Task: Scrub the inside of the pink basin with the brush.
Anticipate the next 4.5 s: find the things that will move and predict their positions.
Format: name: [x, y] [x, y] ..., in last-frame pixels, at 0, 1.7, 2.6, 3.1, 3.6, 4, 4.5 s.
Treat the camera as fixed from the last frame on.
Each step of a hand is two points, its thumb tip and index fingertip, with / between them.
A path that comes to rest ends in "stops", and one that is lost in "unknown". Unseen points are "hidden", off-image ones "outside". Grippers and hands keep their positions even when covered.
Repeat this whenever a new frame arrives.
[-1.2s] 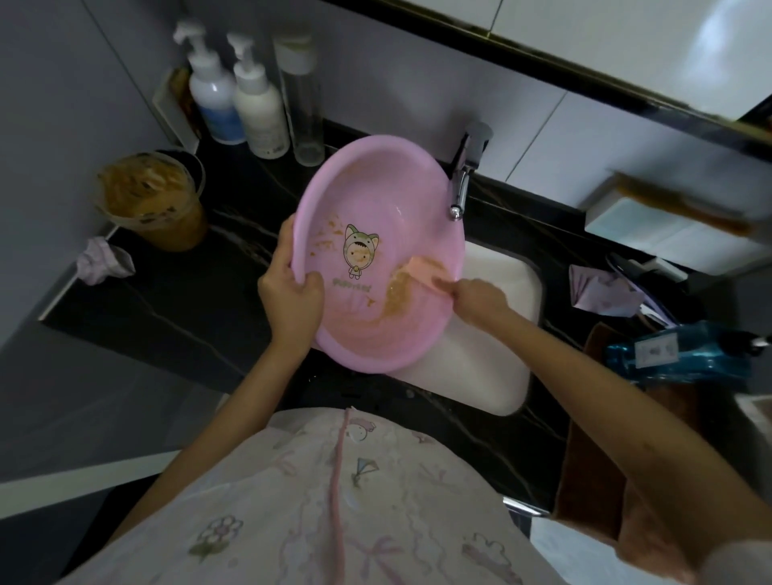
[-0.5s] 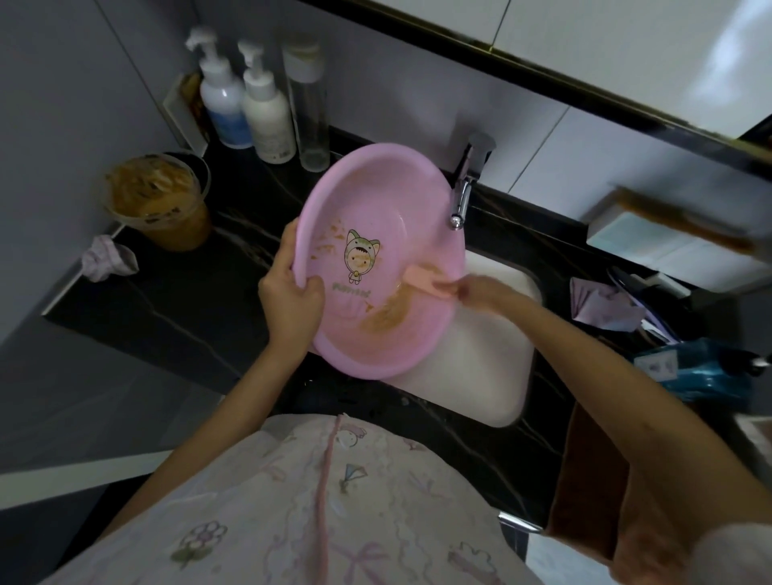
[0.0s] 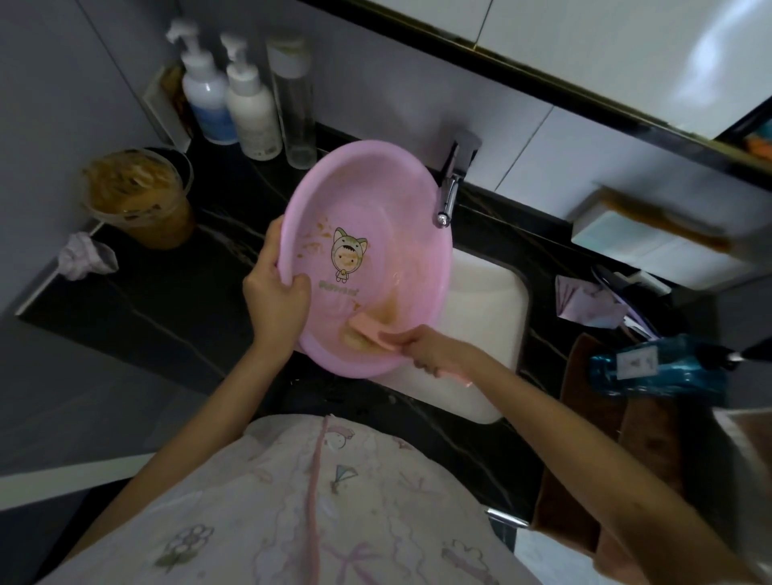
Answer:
peach scrub brush: [407, 347] [378, 314] [380, 355] [421, 332] [387, 368] [420, 364] [460, 304]
right hand: [388, 341]/[382, 343] [359, 316]/[358, 323] [366, 343]/[360, 334] [411, 334]/[402, 323] [381, 366]/[364, 348] [417, 363]/[406, 338] [469, 312]/[441, 281]

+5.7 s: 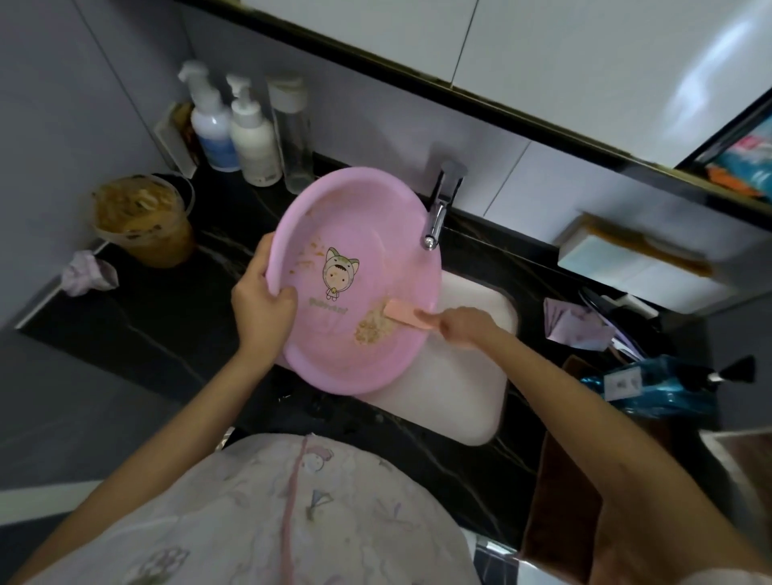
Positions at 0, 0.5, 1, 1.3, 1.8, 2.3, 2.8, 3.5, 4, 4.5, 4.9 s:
peach scrub brush: [437, 323] [453, 294] [449, 282] [445, 269] [435, 289] [450, 282] [352, 377] [361, 391] [369, 416] [320, 407] [437, 345]
left hand: [286, 291]/[289, 230] [288, 290]/[288, 231] [284, 290]/[286, 227] [285, 290]/[285, 228] [283, 291]/[283, 228] [283, 289]/[284, 230] [283, 292]/[283, 236] [281, 289]/[281, 241] [286, 290]/[281, 240] [277, 299]/[269, 252] [283, 302]/[273, 252]
right hand: [447, 323]/[420, 304] [455, 301]/[430, 274] [452, 284]/[426, 261] [443, 274]/[429, 256] [427, 290]/[412, 271] [454, 288]/[426, 252] [334, 362]/[324, 346] [348, 376]/[337, 364] [354, 389]/[345, 381] [316, 389]/[314, 354] [436, 347]/[426, 322]

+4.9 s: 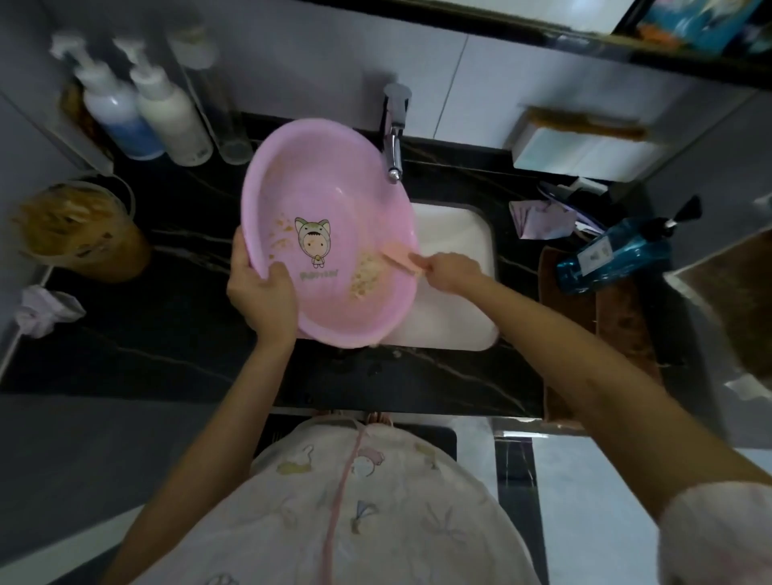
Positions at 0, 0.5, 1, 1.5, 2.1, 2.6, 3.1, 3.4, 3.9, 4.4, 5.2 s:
pink plastic basin: [329, 233] [330, 233] [331, 229] [333, 230] [331, 225] [329, 222] [330, 218] [330, 222] [326, 234] [318, 226] [320, 218]
peach scrub brush: [428, 269] [418, 311] [424, 291] [414, 305] [410, 279] [402, 306] [401, 277] [394, 264] [410, 298] [415, 262] [380, 292]
left hand: [276, 269]/[248, 222] [275, 268]/[246, 219] [276, 265]/[251, 213] [278, 266]/[253, 213] [275, 264]/[252, 212] [273, 261]/[248, 209] [272, 261]/[248, 206] [271, 262]/[247, 208] [289, 128]/[282, 129] [219, 158]/[236, 171] [237, 182]/[239, 181]
right hand: [429, 270]/[412, 251] [430, 311]/[398, 297] [427, 296]/[410, 268] [419, 300]/[413, 296] [399, 262]/[405, 265] [397, 298]/[410, 285] [396, 268]/[417, 257] [385, 251]/[382, 240] [397, 295]/[403, 304] [403, 261]/[406, 250] [371, 287]/[366, 289]

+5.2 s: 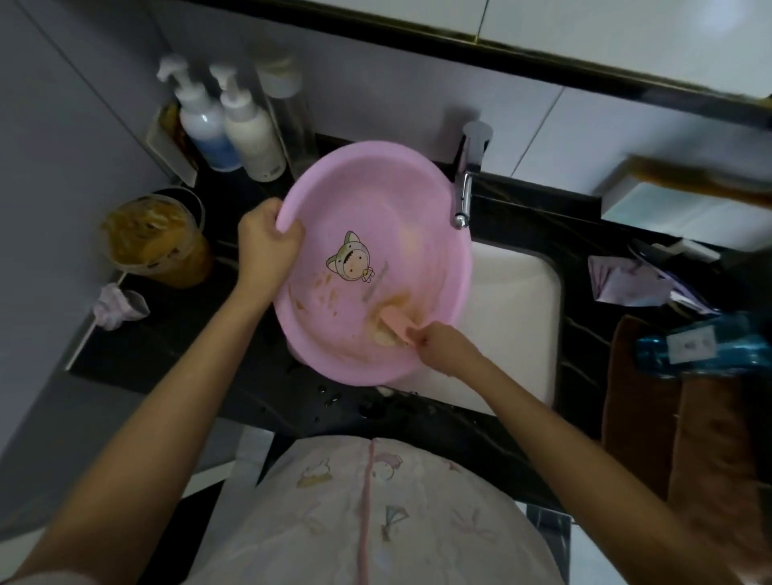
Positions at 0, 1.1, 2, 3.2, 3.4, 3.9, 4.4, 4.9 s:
peach scrub brush: [425, 341] [441, 337] [469, 296] [468, 225] [459, 281] [468, 241] [398, 370] [423, 373]
left hand: [296, 220]/[299, 218] [312, 268]/[314, 264] [312, 270]/[314, 257] [313, 271]/[313, 252] [313, 271]/[313, 253] [313, 270]/[311, 255] [300, 267]/[303, 267] [280, 260]/[299, 284]
right hand: [416, 335]/[411, 333] [443, 334]/[420, 320] [485, 296]/[450, 285] [483, 230]/[471, 222] [464, 285]/[434, 266] [468, 250]/[444, 221] [388, 364]/[364, 342] [408, 370]/[403, 353]

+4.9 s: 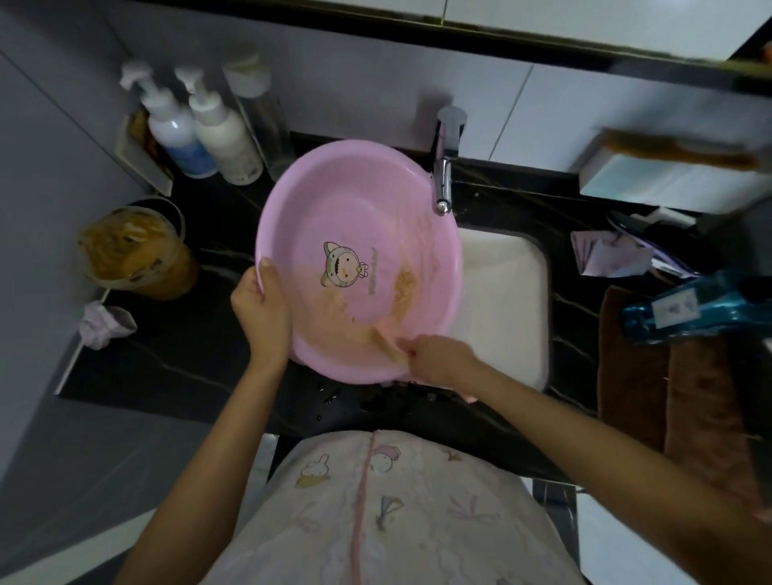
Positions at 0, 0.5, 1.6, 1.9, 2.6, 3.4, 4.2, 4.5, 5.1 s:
pink plastic basin: [358, 262] [362, 260] [372, 286] [372, 286] [368, 287] [368, 288] [368, 287] [369, 286] [371, 276]
peach scrub brush: [420, 361] [319, 310] [413, 310] [390, 327] [373, 342] [380, 376] [398, 354] [413, 364] [461, 315]
left hand: [266, 260]/[287, 283] [269, 261]/[288, 287] [296, 304]/[291, 278] [293, 304]/[288, 280] [289, 305]/[283, 281] [289, 306]/[283, 283] [291, 300]/[284, 275] [293, 294]/[288, 270] [295, 241]/[295, 213]
right hand: [405, 359]/[398, 343] [310, 295]/[297, 281] [401, 299]/[396, 275] [383, 323]/[368, 299] [376, 343]/[346, 325] [364, 366]/[362, 356] [387, 355]/[393, 347] [399, 361]/[386, 348] [435, 315]/[427, 300]

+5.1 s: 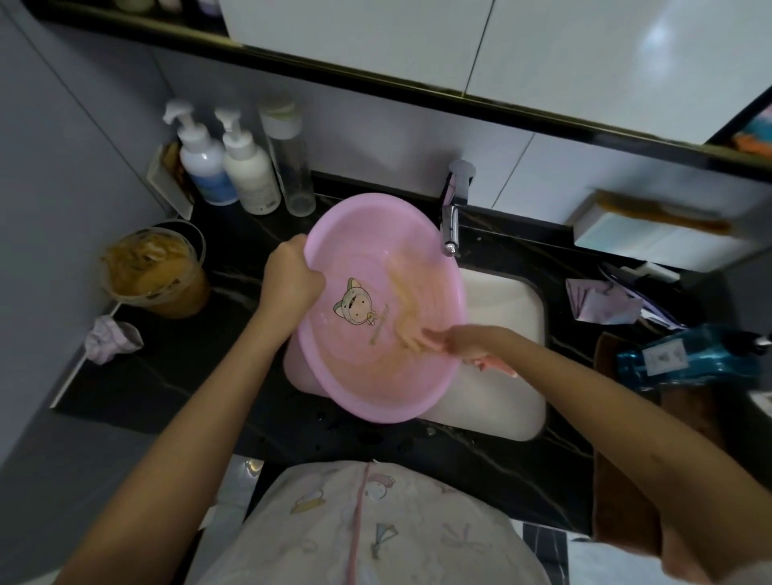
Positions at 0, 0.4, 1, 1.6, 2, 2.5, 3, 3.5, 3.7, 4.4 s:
pink plastic basin: [381, 308] [390, 314] [393, 311] [401, 319] [410, 332] [396, 321] [399, 325] [397, 324] stops
peach scrub brush: [462, 351] [467, 281] [472, 260] [471, 289] [477, 371] [464, 263] [475, 302] [477, 268] [490, 319] [498, 317]
left hand: [312, 270]/[315, 245] [321, 270]/[325, 249] [344, 236]/[353, 224] [347, 280]/[324, 231] [334, 310]/[320, 253] [360, 227]/[381, 211] [361, 232]/[382, 216] [362, 230]/[380, 207] [359, 231]/[380, 206] [359, 229]/[379, 215]
right hand: [437, 349]/[429, 335] [446, 284]/[452, 271] [475, 266]/[439, 249] [443, 290]/[463, 290] [490, 374]/[462, 365] [460, 267]/[436, 245] [462, 307]/[464, 307] [478, 269]/[442, 259] [487, 330]/[464, 324] [487, 319]/[462, 309]

